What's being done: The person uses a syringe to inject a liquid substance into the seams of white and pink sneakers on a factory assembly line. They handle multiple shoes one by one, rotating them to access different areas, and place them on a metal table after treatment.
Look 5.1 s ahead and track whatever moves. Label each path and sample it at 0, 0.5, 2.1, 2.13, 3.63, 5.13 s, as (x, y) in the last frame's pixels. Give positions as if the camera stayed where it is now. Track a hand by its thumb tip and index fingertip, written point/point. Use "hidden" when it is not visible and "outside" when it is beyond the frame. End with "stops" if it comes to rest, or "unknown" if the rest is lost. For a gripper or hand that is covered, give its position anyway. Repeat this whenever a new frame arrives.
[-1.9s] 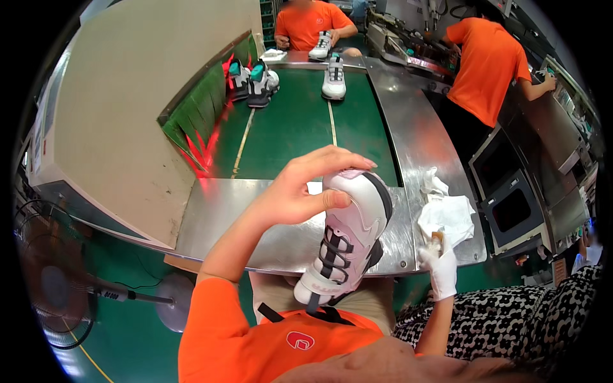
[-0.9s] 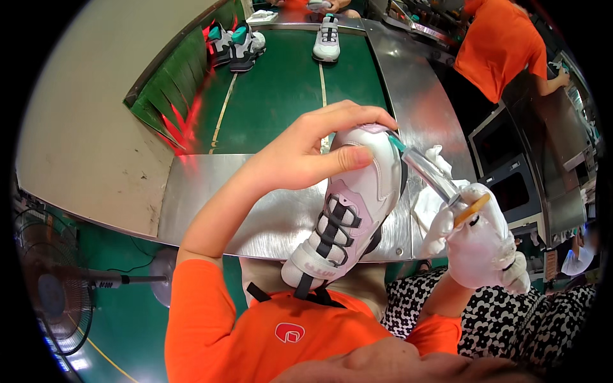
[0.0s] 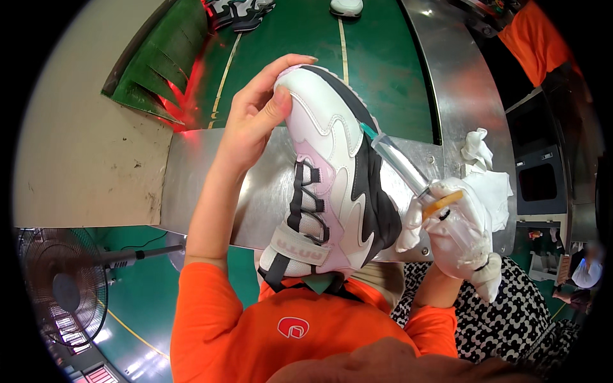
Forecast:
clear syringe with green tip: (420, 184) (473, 176) (454, 218) (459, 218) (376, 250) (392, 267)
white and pink sneaker: (333, 177) (335, 159) (366, 9) stops
white and pink sneaker: hidden hidden (433, 95) (420, 100) (263, 215) (267, 223)
left hand: (290, 90)/(307, 61) (305, 71)/(318, 49) (440, 99)/(414, 69) (427, 106)/(397, 71) (232, 257)/(229, 256) (250, 268)/(238, 272)
right hand: (458, 231)/(434, 185) (474, 206)/(467, 178) (412, 229)/(463, 208) (412, 230)/(463, 209) (425, 302)/(388, 244) (423, 323)/(396, 261)

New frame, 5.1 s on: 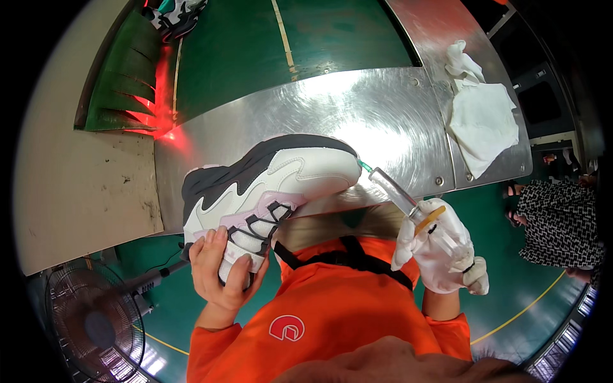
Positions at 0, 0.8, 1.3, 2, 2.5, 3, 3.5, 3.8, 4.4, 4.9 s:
clear syringe with green tip: (410, 208) (390, 215) (361, 190) (355, 190) (419, 166) (256, 42) (317, 51) (351, 69) (384, 94) (415, 92)
white and pink sneaker: (263, 196) (261, 181) (267, 147) (270, 131) (246, 152) (274, 140) (287, 123) (291, 131) (295, 129) (297, 131)
left hand: (258, 250)/(240, 257) (251, 238)/(230, 235) (228, 179)/(204, 142) (292, 97)/(287, 79) (314, 123)/(325, 84) (206, 75)/(208, 37) (198, 71)/(209, 58) (201, 76)/(215, 67) (200, 77)/(216, 72) (200, 76)/(216, 72)
right hand: (463, 269)/(414, 201) (400, 325)/(390, 213) (360, 275)/(359, 199) (355, 272)/(355, 197) (462, 277)/(411, 164) (504, 124)/(306, 20) (434, 95)/(331, 50) (467, 115)/(365, 64) (486, 126)/(402, 70) (474, 102)/(425, 65)

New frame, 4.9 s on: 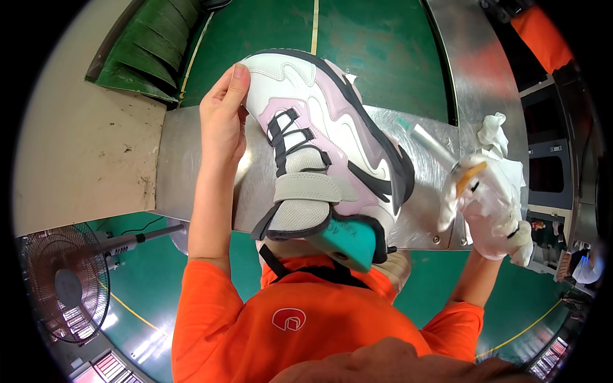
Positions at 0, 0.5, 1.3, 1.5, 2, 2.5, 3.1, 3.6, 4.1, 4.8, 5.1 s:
clear syringe with green tip: (450, 163) (448, 79) (459, 65) (467, 90) (417, 95) (419, 95) (502, 219) (453, 235) (423, 197) stops
left hand: (241, 66)/(257, 64) (234, 70)/(253, 54) (239, 67)/(254, 54) (239, 68)/(253, 55) (242, 66)/(254, 55) (245, 65)/(256, 55) (236, 72)/(250, 58) (234, 72)/(242, 62) stops
right hand: (499, 199)/(467, 136) (406, 129)/(443, 68) (421, 122)/(448, 59) (430, 138)/(466, 72) (377, 202)/(414, 91) (396, 208)/(423, 93) (470, 262)/(511, 209) (481, 306)/(460, 231) (443, 229)/(426, 201) (469, 267)/(433, 201) (477, 283)/(446, 196)

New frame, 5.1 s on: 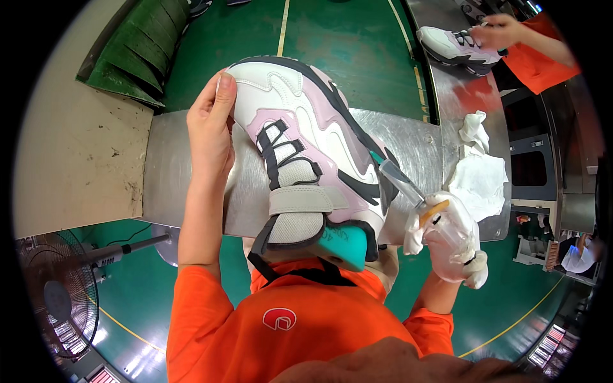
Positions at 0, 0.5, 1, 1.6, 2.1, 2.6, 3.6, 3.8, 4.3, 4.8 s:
clear syringe with green tip: (415, 194) (433, 115) (390, 94) (433, 79) (418, 50) (486, 203) (457, 209) (458, 207) (457, 220) (454, 216)
white and pink sneaker: (308, 158) (306, 157) (303, 156) (307, 150) (308, 151) (301, 147) (331, 108) outside outside outside
left hand: (227, 76)/(236, 68) (224, 77)/(235, 63) (227, 78)/(235, 65) (230, 75)/(238, 63) (229, 75)/(239, 63) (234, 71)/(258, 76) (327, 12)/(324, 18) outside (384, 2)/(371, 13) (476, 20)/(460, 4)
right hand: (469, 269)/(433, 191) (409, 204)/(412, 136) (388, 184)/(370, 145) (411, 158)/(415, 132) (387, 117)/(399, 101) (459, 237)/(495, 192) (416, 224)/(464, 205) (414, 225)/(465, 208) (441, 223)/(455, 221) (422, 222)/(448, 212)

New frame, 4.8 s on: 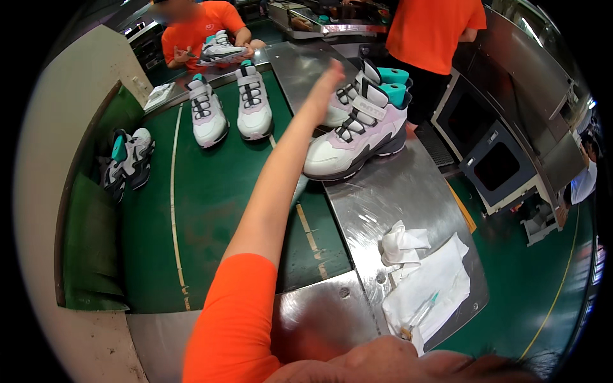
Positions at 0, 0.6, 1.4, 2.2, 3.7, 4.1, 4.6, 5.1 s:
clear syringe with green tip: (415, 322) (411, 320) (413, 314) (429, 327) (410, 351) (419, 345) (416, 362) (361, 362)
white and pink sneaker: (354, 93) (361, 127) (333, 179) outside outside outside outside outside
white and pink sneaker: (359, 137) (375, 182) (404, 222) stops
left hand: (358, 83)/(340, 69) (351, 154)/(338, 126) (302, 140)/(322, 133) outside outside outside outside outside
right hand: (380, 343)/(406, 321) (360, 358)/(406, 322) (382, 353)/(420, 309) (419, 362)/(433, 312) outside/(423, 333) outside/(428, 335) outside/(421, 347) (445, 357)/outside

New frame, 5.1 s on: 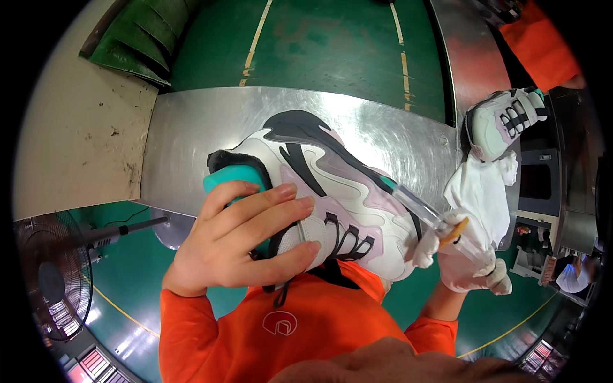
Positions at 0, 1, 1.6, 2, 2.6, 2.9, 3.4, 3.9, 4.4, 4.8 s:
clear syringe with green tip: (433, 218) (427, 198) (381, 107) (381, 64) (392, 44) (385, 41) (359, 35) (477, 78) (485, 217) (471, 225)
right hand: (498, 249)/(492, 264) (496, 242)/(436, 189) (348, 148)/(381, 95) (330, 105)/(377, 58) (377, 133)/(376, 62) (376, 136)/(368, 61) (357, 118)/(348, 55) (437, 119)/(470, 70) (468, 259)/(487, 209) (474, 283)/(472, 212)

